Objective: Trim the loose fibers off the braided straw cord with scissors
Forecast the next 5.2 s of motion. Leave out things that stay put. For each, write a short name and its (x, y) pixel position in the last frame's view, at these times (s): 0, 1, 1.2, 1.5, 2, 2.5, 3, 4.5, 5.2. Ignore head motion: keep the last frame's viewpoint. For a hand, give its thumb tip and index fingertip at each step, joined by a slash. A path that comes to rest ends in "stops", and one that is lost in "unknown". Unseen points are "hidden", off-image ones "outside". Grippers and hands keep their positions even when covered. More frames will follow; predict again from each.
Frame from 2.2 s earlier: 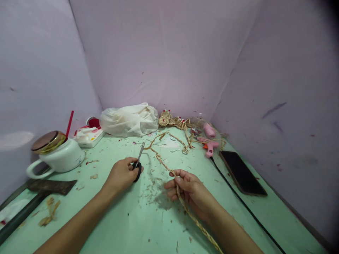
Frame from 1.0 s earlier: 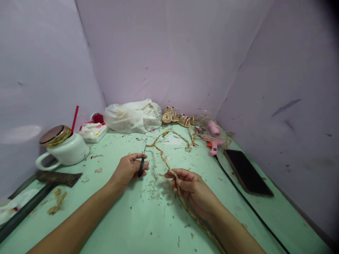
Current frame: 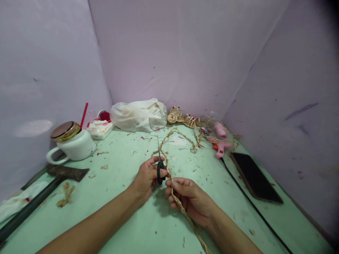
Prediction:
black-handled scissors: (159, 160) (164, 170) (164, 170) (163, 169) (165, 170) (152, 154) (158, 157) (164, 170) (161, 163)
braided straw cord: (171, 176) (186, 168) (186, 168) (187, 168) (187, 168) (178, 174) (165, 179) (187, 168) (182, 174)
left hand: (168, 172)/(164, 160) (152, 179)/(163, 166) (151, 178)/(163, 166) (150, 176)/(162, 165) (153, 178)/(164, 166) (158, 162)/(157, 156) (166, 165)/(160, 158) (153, 177)/(165, 166) (165, 172)/(165, 165)
right hand: (172, 182)/(167, 184) (186, 171)/(182, 164) (186, 171)/(182, 164) (187, 171)/(183, 164) (187, 170)/(183, 165) (179, 182)/(175, 179) (166, 186)/(164, 183) (187, 173)/(182, 162) (182, 179)/(179, 166)

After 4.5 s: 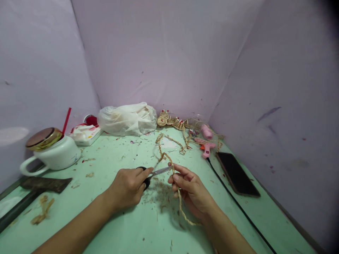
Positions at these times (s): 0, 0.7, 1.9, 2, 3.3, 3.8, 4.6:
black-handled scissors: (152, 174) (149, 168) (173, 129) (169, 135) (156, 176) (158, 176) (152, 172)
braided straw cord: (173, 171) (169, 177) (168, 167) (167, 168) (170, 171) (170, 174) (170, 170)
left hand: (141, 182)/(153, 170) (153, 177)/(153, 169) (166, 137)/(172, 130) (163, 143)/(168, 136) (145, 187)/(155, 176) (146, 186)/(158, 176) (143, 182)/(154, 168)
right hand: (173, 176)/(169, 165) (169, 182)/(167, 169) unknown

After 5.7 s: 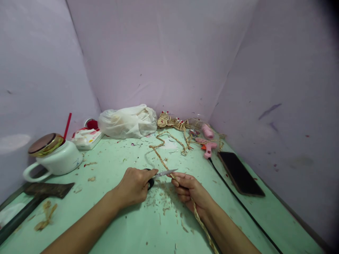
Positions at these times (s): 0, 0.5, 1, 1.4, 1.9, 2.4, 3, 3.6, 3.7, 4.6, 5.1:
black-handled scissors: (158, 174) (139, 160) (120, 162) (116, 167) (116, 167) (116, 167) (116, 167) (116, 167) (116, 166) (117, 163) (146, 174)
braided straw cord: (172, 175) (169, 174) (168, 176) (159, 181) (168, 184) (170, 188) (170, 180) (168, 167) (167, 170) (167, 176) (167, 175)
left hand: (144, 184)/(159, 174) (139, 167)/(140, 162) (115, 173)/(118, 173) (160, 172)/(163, 175) (168, 196)/(163, 202) (170, 207)/(167, 208) (160, 170)/(167, 180) (159, 102)/(159, 103) (160, 118)/(157, 116) (113, 171)/(116, 166) (142, 186)/(148, 172)
right hand: (174, 178)/(170, 177) (171, 180)/(169, 176) (170, 184)/(169, 180) (162, 197)/(161, 194) (169, 174)/(170, 178) (170, 180)/(173, 186) (166, 184)/(169, 188) (168, 173)/(166, 174) (168, 178)/(166, 175) (167, 184)/(166, 176) (168, 179)/(166, 176)

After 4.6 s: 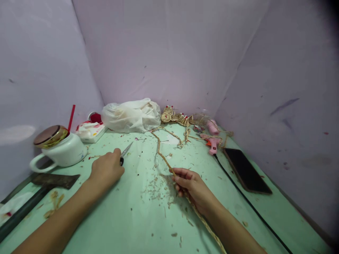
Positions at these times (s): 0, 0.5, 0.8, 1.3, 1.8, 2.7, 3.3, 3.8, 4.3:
black-handled scissors: (122, 157) (153, 168) (159, 175) (162, 176) (162, 176) (124, 156) (121, 158) stops
braided straw cord: (172, 171) (172, 169) (172, 172) (171, 176) (172, 178) (170, 174) (163, 180) (167, 177) (174, 172)
left hand: (117, 165)/(121, 159) (148, 180)/(153, 166) (150, 186)/(160, 168) (148, 187)/(160, 172) (146, 186)/(161, 174) (119, 160)/(120, 160) (166, 180)/(162, 186) (168, 190)/(166, 196) (152, 171)/(153, 175)
right hand: (173, 178)/(171, 171) (174, 174)/(171, 171) (174, 177)/(169, 172) (174, 181)/(168, 177) (174, 181)/(167, 178) (173, 180)/(171, 177) (167, 182)/(165, 180) (167, 179)/(166, 175) (172, 175)/(173, 174)

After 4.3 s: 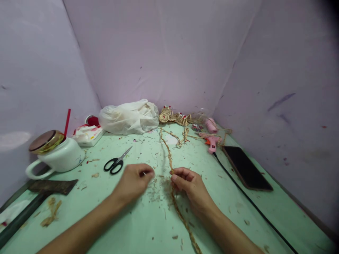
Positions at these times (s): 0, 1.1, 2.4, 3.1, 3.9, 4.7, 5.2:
black-handled scissors: (119, 161) (153, 171) (150, 162) (156, 163) (158, 150) (152, 156) (157, 177)
braided straw cord: (172, 173) (175, 172) (173, 175) (170, 182) (168, 177) (171, 172) (176, 172)
left hand: (150, 173)/(151, 177) (152, 188)/(156, 170) (148, 174)/(153, 162) (163, 171)/(159, 164) (167, 159)/(161, 150) (159, 168)/(157, 162) (147, 188)/(157, 170)
right hand: (170, 176)/(171, 175) (174, 176)/(173, 171) (173, 179)/(172, 175) (170, 187)/(174, 186) (171, 177)/(165, 178) (172, 179)/(169, 172) (175, 176)/(172, 170)

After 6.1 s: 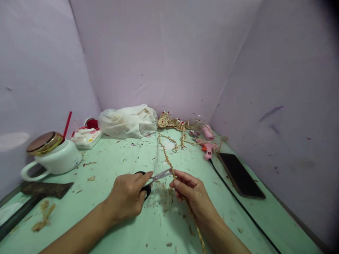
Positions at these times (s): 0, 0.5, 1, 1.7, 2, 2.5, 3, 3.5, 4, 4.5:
black-handled scissors: (153, 179) (150, 175) (150, 174) (154, 180) (158, 175) (163, 171) (164, 171) (163, 172) (155, 163) (156, 163)
left hand: (141, 189)/(153, 173) (141, 185)/(152, 172) (143, 185)/(150, 172) (145, 192)/(155, 175) (148, 184)/(159, 170) (150, 177)/(165, 166) (149, 177)/(165, 167) (148, 177)/(164, 170) (145, 172)/(157, 162) (149, 172)/(157, 168)

